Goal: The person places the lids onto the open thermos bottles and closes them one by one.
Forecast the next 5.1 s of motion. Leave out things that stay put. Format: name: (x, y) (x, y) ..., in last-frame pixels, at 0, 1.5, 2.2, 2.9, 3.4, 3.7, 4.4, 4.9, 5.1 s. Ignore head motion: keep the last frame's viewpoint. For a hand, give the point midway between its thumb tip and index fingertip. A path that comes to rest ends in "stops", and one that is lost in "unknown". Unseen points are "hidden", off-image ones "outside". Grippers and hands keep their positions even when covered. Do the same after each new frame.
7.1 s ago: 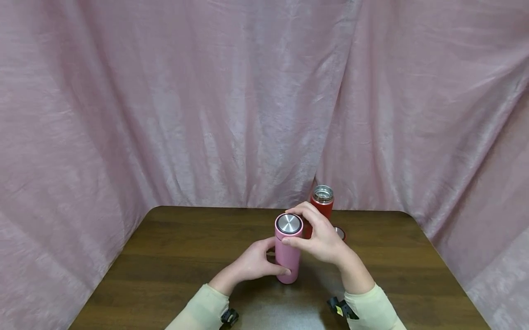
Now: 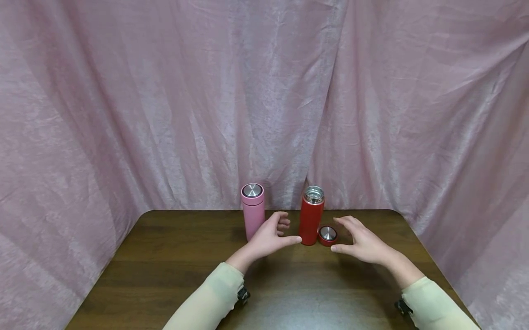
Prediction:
red thermos bottle: (311, 217) (311, 217) (312, 216) (312, 216) (312, 218) (310, 221) (305, 235) (293, 244) (291, 249)
left hand: (292, 225) (309, 219) (309, 219) (309, 219) (310, 221) (309, 224) (304, 239) (292, 251) (291, 256)

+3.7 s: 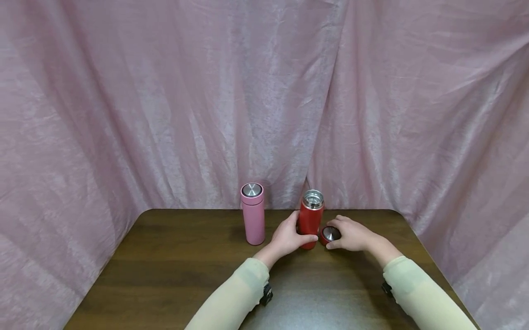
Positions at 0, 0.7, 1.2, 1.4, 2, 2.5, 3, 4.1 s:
red thermos bottle: (310, 221) (305, 235) (293, 244) (291, 250) (286, 259) stops
red lid with steel top: (330, 236) (330, 235) (323, 233) (321, 233) (316, 233) (315, 228) (310, 225) (294, 230)
left hand: (309, 224) (303, 239) (291, 251) (290, 256) (287, 266) stops
right hand: (323, 236) (320, 236) (316, 235) (313, 235) (307, 236) (306, 232) (302, 229) (285, 233)

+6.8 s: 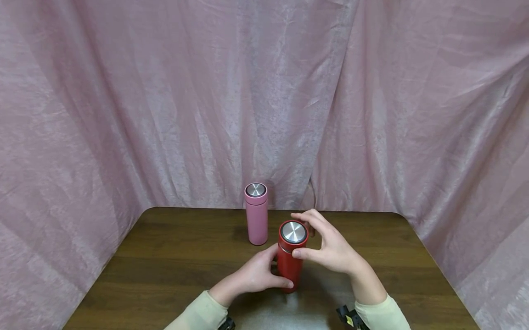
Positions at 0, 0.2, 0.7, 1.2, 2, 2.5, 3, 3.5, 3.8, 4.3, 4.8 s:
red lid with steel top: (293, 235) (293, 235) (292, 235) (292, 235) (293, 235) (293, 232) (293, 226) stops
left hand: (290, 268) (290, 268) (290, 270) (290, 269) (290, 269) (291, 266) (291, 259) stops
right hand: (289, 234) (289, 234) (292, 235) (291, 233) (287, 234) (287, 231) (287, 225) stops

